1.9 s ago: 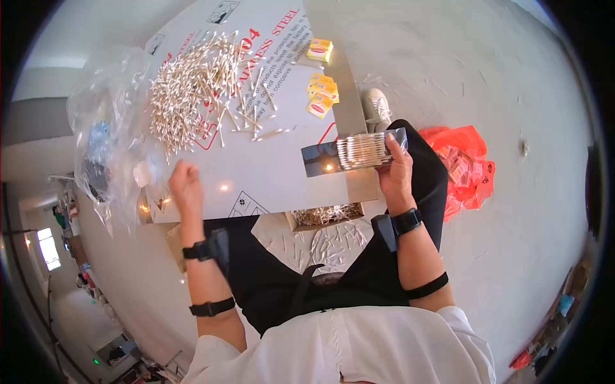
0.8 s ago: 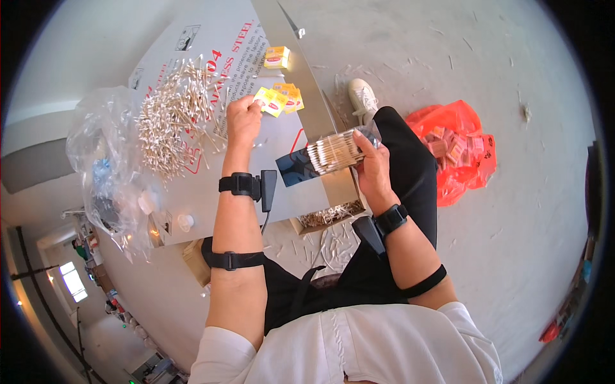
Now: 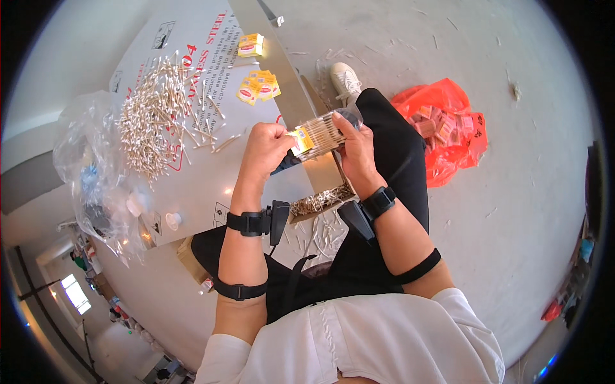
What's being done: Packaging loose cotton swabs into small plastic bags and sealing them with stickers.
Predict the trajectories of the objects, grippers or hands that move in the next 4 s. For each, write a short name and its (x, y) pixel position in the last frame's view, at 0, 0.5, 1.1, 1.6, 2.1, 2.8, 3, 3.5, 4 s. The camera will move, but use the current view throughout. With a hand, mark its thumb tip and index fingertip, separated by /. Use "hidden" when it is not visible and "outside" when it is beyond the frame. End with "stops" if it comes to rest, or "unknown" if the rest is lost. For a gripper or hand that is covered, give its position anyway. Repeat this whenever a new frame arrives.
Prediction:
yellow paper label: (301, 140) (298, 140) (306, 139) (317, 133) stops
left hand: (292, 141)/(284, 150) (289, 141)/(287, 150) (299, 142)/(294, 150) (311, 133)/(299, 140) (308, 135)/(299, 143) (277, 141)/(263, 121) (275, 145)/(262, 117) (277, 140)/(265, 114) (281, 136)/(273, 111)
right hand: (335, 114)/(332, 118) (335, 115)/(331, 119) (336, 114)/(332, 119) (335, 115)/(332, 118) (336, 113)/(332, 118) (337, 111)/(333, 118) (336, 110)/(331, 116) (353, 106)/(337, 112) (357, 124)/(352, 136)

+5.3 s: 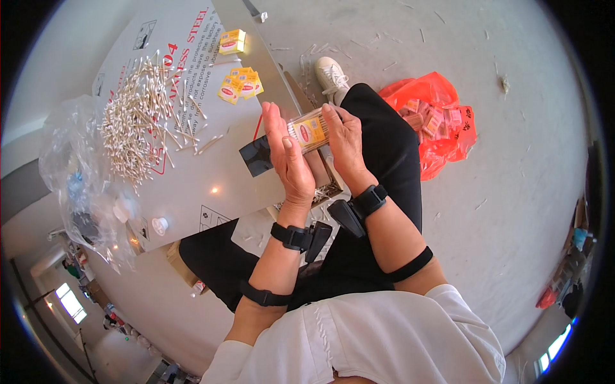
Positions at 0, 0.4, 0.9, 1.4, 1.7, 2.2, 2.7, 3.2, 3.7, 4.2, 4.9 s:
yellow paper label: (309, 131) (309, 131) (309, 131) (307, 131) (305, 132) (312, 128) (314, 131) (297, 136) stops
left hand: (283, 140)/(267, 106) (272, 143)/(260, 111) (274, 137)/(263, 112) (269, 139)/(263, 110) (273, 140)/(265, 108) (332, 158)/(314, 126) (332, 157)/(305, 123) (189, 152)/(181, 143) (215, 151)/(205, 148) (207, 134)/(202, 133) (241, 171)/(210, 154)
right hand: (325, 106)/(314, 113) (327, 105)/(318, 115) (337, 100)/(326, 109) (327, 100)/(321, 109) (325, 103)/(320, 111) (327, 103)/(321, 114) (342, 100)/(334, 109) (241, 147)/(235, 134) (239, 171)/(237, 168) (239, 167)/(238, 160) (233, 133)/(230, 130)

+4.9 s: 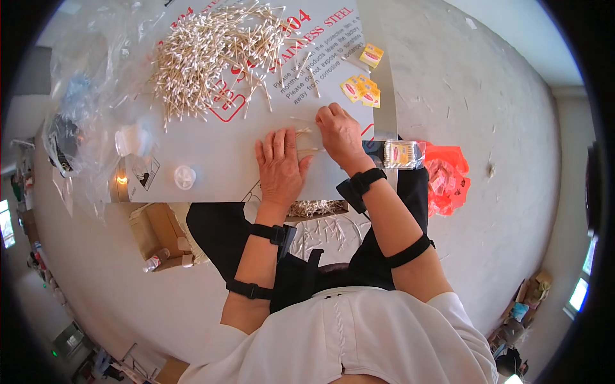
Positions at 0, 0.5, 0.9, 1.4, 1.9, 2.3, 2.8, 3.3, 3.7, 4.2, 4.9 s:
small bunch of cotton swabs: (306, 140) (305, 139) (304, 150) (304, 150) (313, 138) (304, 140) (313, 144) (310, 142) (315, 138) (330, 151) (328, 150)
left hand: (309, 158)/(290, 129) (309, 150)/(289, 121) (297, 145)/(272, 119) (267, 108)/(264, 102) (316, 143)/(292, 110) (322, 160)/(311, 124) (291, 121)/(283, 102) (311, 160)/(291, 120) (294, 122)/(280, 100) (320, 133)/(317, 110) (297, 131)/(289, 110)
right hand: (318, 123)/(319, 119) (306, 121)/(308, 119) (313, 104)/(319, 101) (308, 112)/(311, 112) (334, 135)/(332, 128) (347, 143)/(347, 135) (330, 116)/(325, 101) (342, 123)/(332, 111) (331, 116)/(325, 102) (360, 128)/(349, 112) (349, 132)/(343, 114)

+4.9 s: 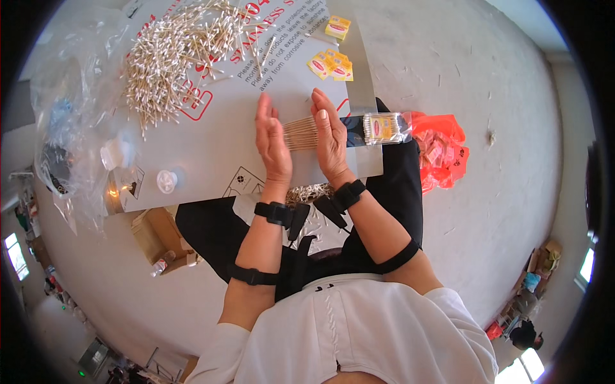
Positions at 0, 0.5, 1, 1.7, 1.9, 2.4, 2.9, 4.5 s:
small bunch of cotton swabs: (300, 133) (305, 133) (301, 135) (306, 131) (303, 120) (304, 123) (304, 124) (300, 129)
left hand: (265, 119)/(258, 98) (316, 166)/(297, 127) (298, 162)/(288, 130) (325, 155)/(297, 119) (320, 139)/(290, 103) (319, 140)/(288, 107) (323, 137)/(289, 107) (278, 154)/(266, 133)
right hand: (322, 111)/(315, 93) (343, 112)/(330, 101) (329, 116)/(322, 107) (331, 111)/(319, 102) (328, 109)/(319, 100) (311, 119)/(309, 112) (306, 115)/(310, 112) (321, 145)/(328, 118)

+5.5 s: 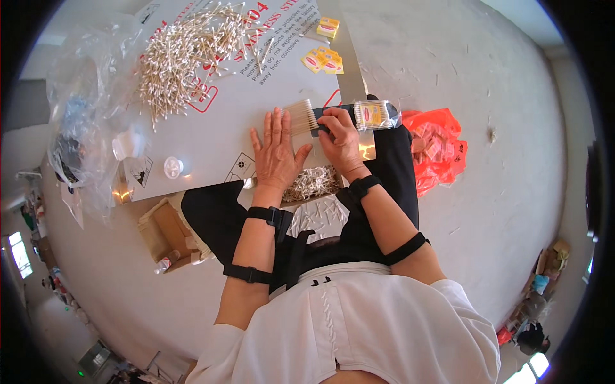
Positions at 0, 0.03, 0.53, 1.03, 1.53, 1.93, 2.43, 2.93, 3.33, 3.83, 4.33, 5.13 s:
small bunch of cotton swabs: (299, 118) (299, 118) (299, 118) (299, 119) (298, 119) (299, 121) (299, 121) (300, 123) (301, 126) (299, 125) (302, 124) (326, 120)
single cotton swab: hidden hidden hidden hidden hidden hidden hidden (297, 104) (290, 108) (291, 88) stops
right hand: (323, 133)/(321, 121) (323, 133)/(321, 121) (321, 132)/(320, 123) (319, 129)/(318, 119) (317, 124)/(315, 114) (316, 120)/(315, 111) (316, 120)/(315, 115) (312, 109)/(311, 106) (302, 102)/(304, 99) (317, 126)/(315, 99) (316, 126)/(316, 102) (345, 106)/(337, 94)

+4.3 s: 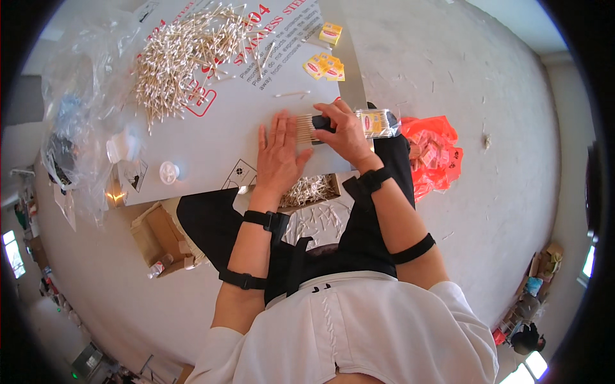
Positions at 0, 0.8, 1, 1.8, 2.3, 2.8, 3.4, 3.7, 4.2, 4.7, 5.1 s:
clear plastic bag of cotton swabs: (377, 123) (377, 123) (377, 123) (370, 123) (366, 123) (363, 123) (367, 125) (368, 125) (369, 124) (377, 122) (377, 122)
small bunch of cotton swabs: (302, 130) (326, 127) (329, 127) (331, 126) (347, 125) (349, 124) (349, 124) (356, 125) hidden hidden hidden
single cotton swab: (292, 94) (292, 94) (292, 94) (292, 94) (292, 94) (292, 94) (292, 94) (292, 94) (292, 94) (292, 94) (289, 110)
left hand: (309, 150)/(294, 117) (308, 112)/(304, 93) (309, 111)/(305, 93) (333, 153)/(320, 115) (348, 152)/(334, 113) (355, 151)/(342, 112) (342, 113)/(333, 90) (354, 112)/(346, 90) (316, 115)/(308, 97) (222, 123)/(211, 111) (226, 79)/(221, 63)
right hand: (316, 132)/(316, 108) (346, 113)/(338, 100) (351, 112)/(342, 99) (348, 135)/(351, 103) (355, 144)/(369, 108) (357, 142)/(369, 107) (386, 108)/(375, 100) (384, 109)/(374, 102) (405, 114)/(396, 108) (302, 120)/(302, 98) (297, 113)/(297, 108)

